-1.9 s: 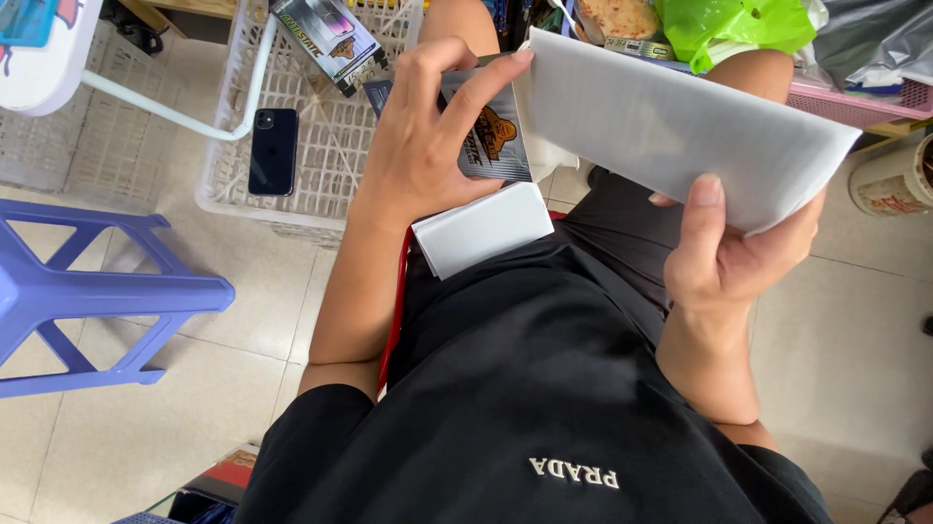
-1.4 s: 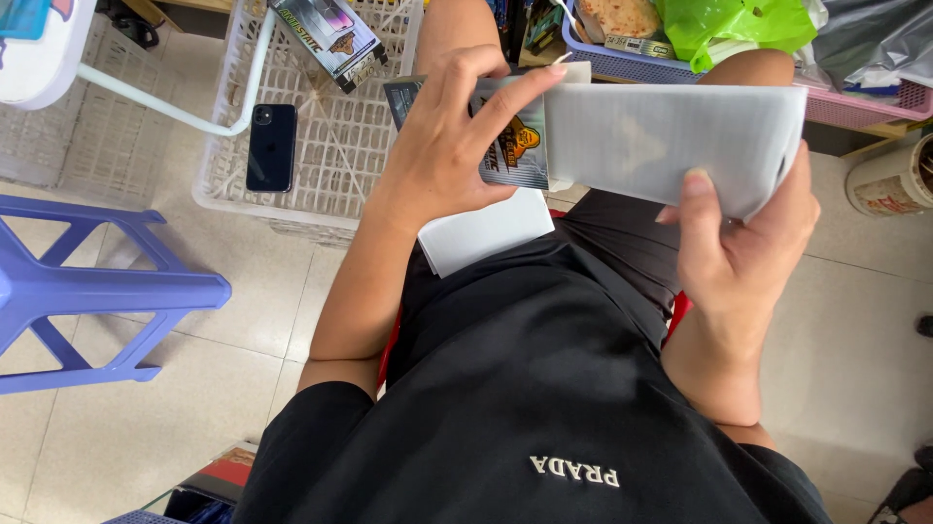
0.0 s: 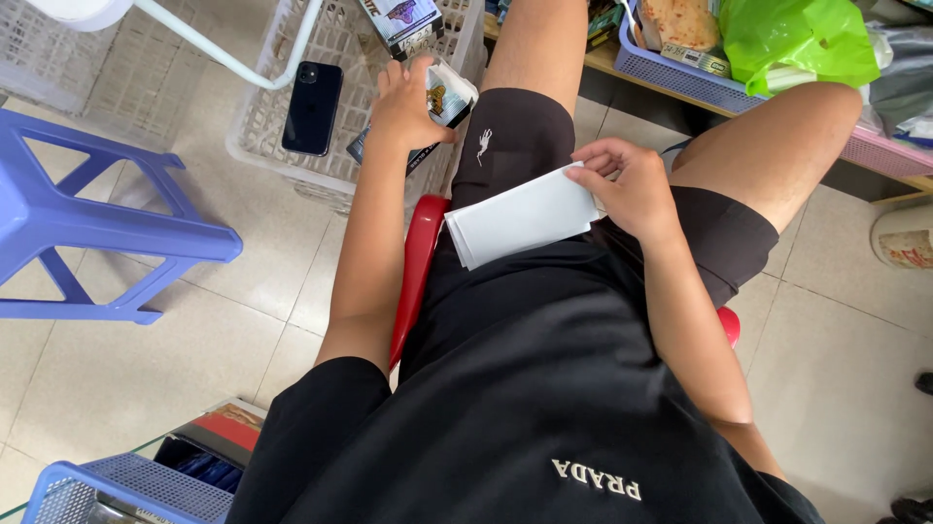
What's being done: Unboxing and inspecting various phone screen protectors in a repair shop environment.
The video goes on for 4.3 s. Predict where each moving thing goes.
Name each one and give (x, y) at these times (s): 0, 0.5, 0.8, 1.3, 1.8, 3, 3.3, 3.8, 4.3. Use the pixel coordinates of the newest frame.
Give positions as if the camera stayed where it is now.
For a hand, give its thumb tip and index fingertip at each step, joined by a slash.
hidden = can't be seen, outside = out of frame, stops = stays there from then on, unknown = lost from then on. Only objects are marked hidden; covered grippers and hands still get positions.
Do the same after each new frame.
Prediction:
gorilla-logo screen protector box: (434, 111) (436, 104) (473, 131) stops
white protector sleeve: (522, 217) (526, 217) (542, 209) (626, 257) (626, 242) (621, 222) (613, 234) stops
left hand: (452, 142)/(427, 56) (447, 137)/(421, 57) (483, 89)/(463, 25) (601, 288)/(665, 242) (612, 287)/(681, 233) (616, 267)/(647, 232) (595, 271)/(645, 227) (604, 277)/(660, 226) (604, 275)/(661, 228)
right hand: (569, 174)/(574, 160) (569, 179)/(583, 141) (593, 163)/(604, 126) (692, 200)/(755, 178) (749, 254)/(729, 221) (687, 224)/(695, 205) (770, 233)/(787, 227) (704, 245)/(710, 221) (699, 237)/(710, 219)

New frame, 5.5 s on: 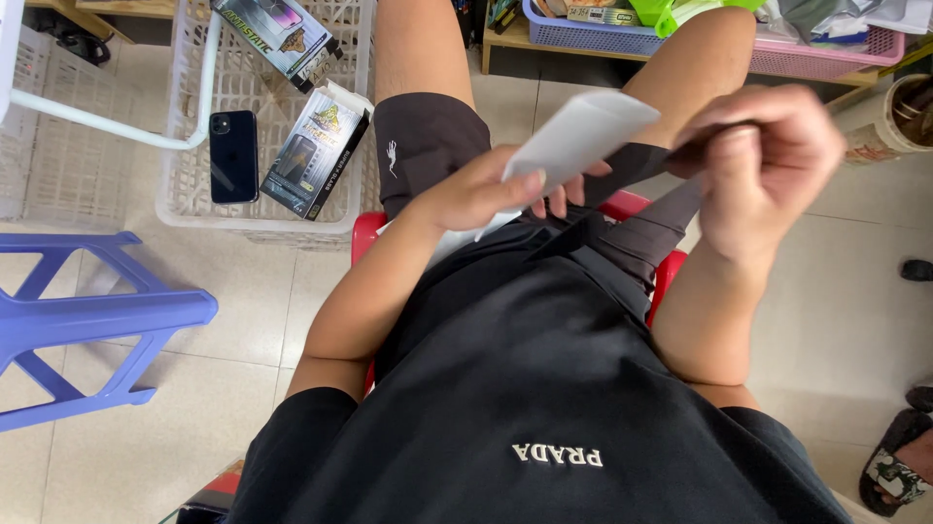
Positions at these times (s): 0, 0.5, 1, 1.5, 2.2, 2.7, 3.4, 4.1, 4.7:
white protector sleeve: (571, 143) (522, 153) (436, 66) (446, 68) (514, 110) (568, 193) (545, 178) (540, 190) (510, 176)
plain black screen protector: (674, 157) (573, 161) (491, 101) (496, 111) (550, 170) (626, 193) (776, 153) (641, 137) hidden
left hand: (538, 173)/(580, 164) (522, 196)/(597, 179) (422, 90)/(530, 81) (434, 99)/(517, 109) (500, 139)/(580, 173) (579, 201)/(596, 184) (535, 178)/(533, 148) (537, 172)/(543, 154) (418, 67)/(427, 66)
right hand: (748, 118)/(736, 115) (635, 172)/(645, 77) (477, 305)/(438, 231) (511, 298)/(449, 218) (603, 169)/(546, 86) (664, 176)/(675, 151) (929, 169)/outside (705, 126)/(775, 104) (560, 162)/(568, 119)

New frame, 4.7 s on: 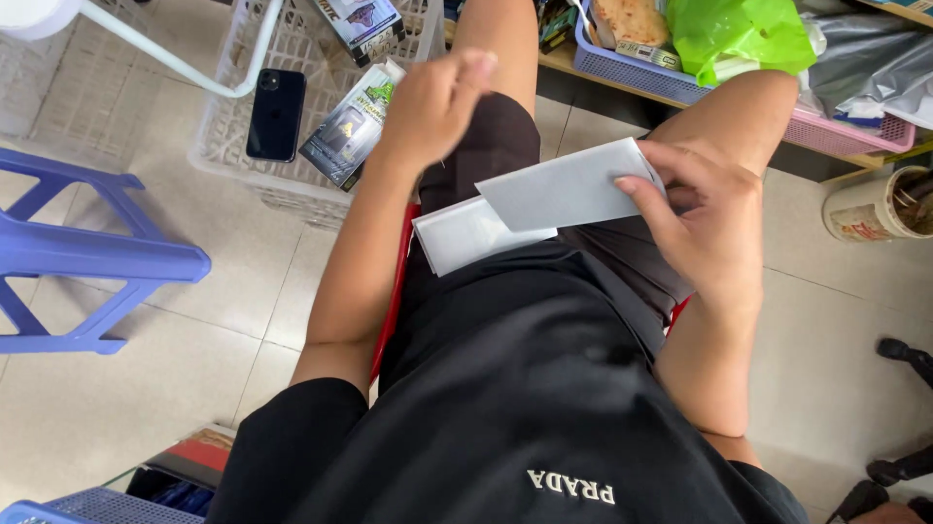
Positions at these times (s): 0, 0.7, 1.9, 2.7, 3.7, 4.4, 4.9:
gorilla-logo screen protector box: (353, 127) (448, 24) (600, 135) (563, 92) (404, 141) stops
white protector sleeve: (566, 186) (582, 200) (750, 197) hidden hidden hidden hidden
white protector sleeve: (475, 236) (475, 236) (475, 236) (506, 215) (598, 189) (679, 235) (656, 240)
left hand: (488, 73)/(492, 74) (474, 70)/outside (576, 183)/(627, 82) (539, 157)/(545, 16) (575, 198)/(600, 141) (624, 282)/(650, 239) (619, 283)/(622, 236)
right hand: (617, 181)/(632, 142) (584, 214)/(587, 192) (824, 202)/(868, 171) (535, 191)/(561, 130) (589, 155)/(605, 118) (676, 231)/(684, 187) (668, 209)/(662, 212)

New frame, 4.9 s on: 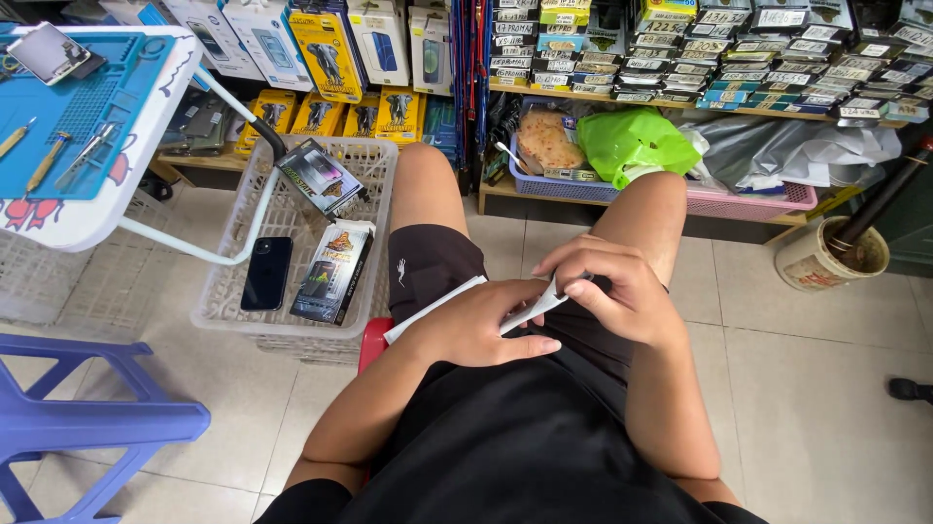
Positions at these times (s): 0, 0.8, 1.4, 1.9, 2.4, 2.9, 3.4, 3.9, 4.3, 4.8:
white protector sleeve: (536, 307) (476, 235) (494, 295) (431, 222) (441, 224) (483, 234) (528, 280) (525, 253) (516, 256) (497, 270)
black screen protector with gold gorilla print: hidden (679, 286) (518, 331) (480, 267) (487, 269) (510, 294) (564, 275) (630, 252) (693, 229) (639, 229)
left hand: (551, 351)/(550, 311) (497, 264)/(497, 259) (494, 320)/(563, 284) (440, 240)/(520, 219) (449, 239)/(513, 221) (482, 255)/(541, 279) (539, 295)/(554, 284) (519, 259)/(521, 250) (517, 259)/(515, 250) (505, 253)/(508, 245)
right hand: (567, 283)/(568, 286) (739, 259)/(721, 252) (551, 269)/(563, 243) (468, 425)/(440, 359) (500, 390)/(454, 330) (558, 302)/(504, 255) (582, 262)/(577, 242) (687, 240)/(702, 230) (794, 243)/(824, 220) (723, 217)/(745, 210)

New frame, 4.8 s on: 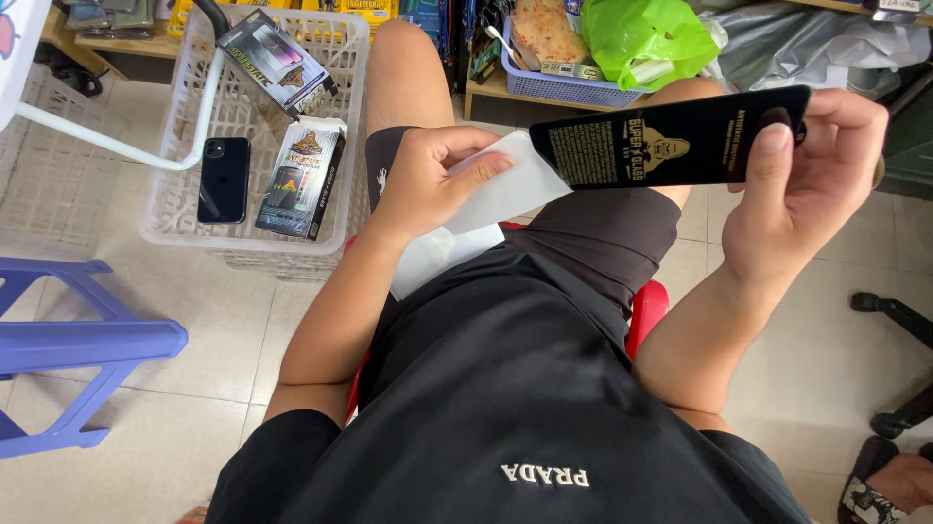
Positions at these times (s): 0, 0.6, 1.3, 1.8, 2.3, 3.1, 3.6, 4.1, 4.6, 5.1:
white protector sleeve: (503, 183) (499, 208) (510, 211) (506, 215) (513, 214) (514, 206) (522, 209) (514, 211) (518, 218) (530, 215)
black screen protector with gold gorilla print: (668, 140) (658, 147) (695, 155) (677, 174) (683, 168) (670, 169) (645, 166) (649, 170) (669, 164) (656, 175)
left hand: (506, 164)/(508, 154) (514, 174)/(523, 162) (521, 184)/(527, 169) (523, 186)/(531, 174) (521, 187)/(531, 173) (525, 186)/(535, 173) (524, 193)/(529, 181) (531, 190)/(541, 170) (533, 189)/(540, 165) (539, 217)/(540, 196)
right hand: (775, 126)/(800, 119) (758, 130)/(804, 104) (811, 140)/(805, 142) (782, 167)/(806, 133) (793, 166)/(776, 156) (774, 147)/(783, 130) (735, 150)/(760, 139) (704, 162)/(759, 130) (705, 172)/(768, 120) (706, 179)/(778, 135)

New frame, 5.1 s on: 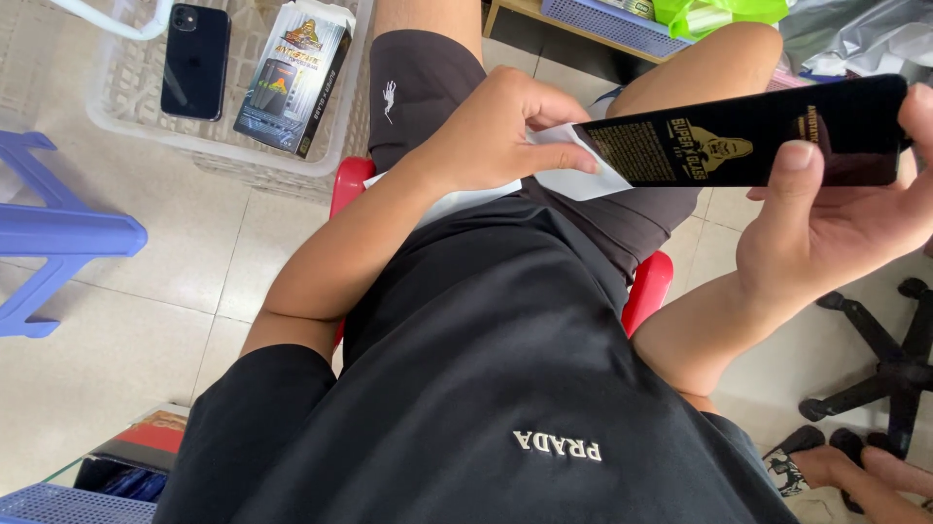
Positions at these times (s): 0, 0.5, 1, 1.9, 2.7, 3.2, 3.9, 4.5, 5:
gorilla-logo screen protector box: (294, 79) (294, 79) (294, 79) (294, 79) (308, 84) (321, 4) (477, 73) (511, 107) (424, 29)
white protector sleeve: (576, 164) (564, 172) (582, 166) (560, 136) (526, 151) (509, 170) (756, 111) (686, 154) hidden
black screen protector with gold gorilla print: (736, 138) (758, 147) (709, 138) (610, 112) hidden hidden hidden hidden hidden
left hand: (588, 169)/(591, 143) (578, 160)/(593, 125) (602, 157)/(615, 117) (579, 136)/(579, 113) (357, 42)/(326, 13) (362, 45)/outside (503, 112)/outside (539, 161)/(601, 44) (434, 86)/outside
right hand: (798, 152)/(908, 111) (826, 147)/(932, 133) (725, 143)/(872, 108) (618, 141)/(643, 88) (524, 143)/(534, 122) (551, 150)/(559, 134) (887, 202)/(845, 158) (697, 189)/(783, 158) (485, 160)/(506, 109)

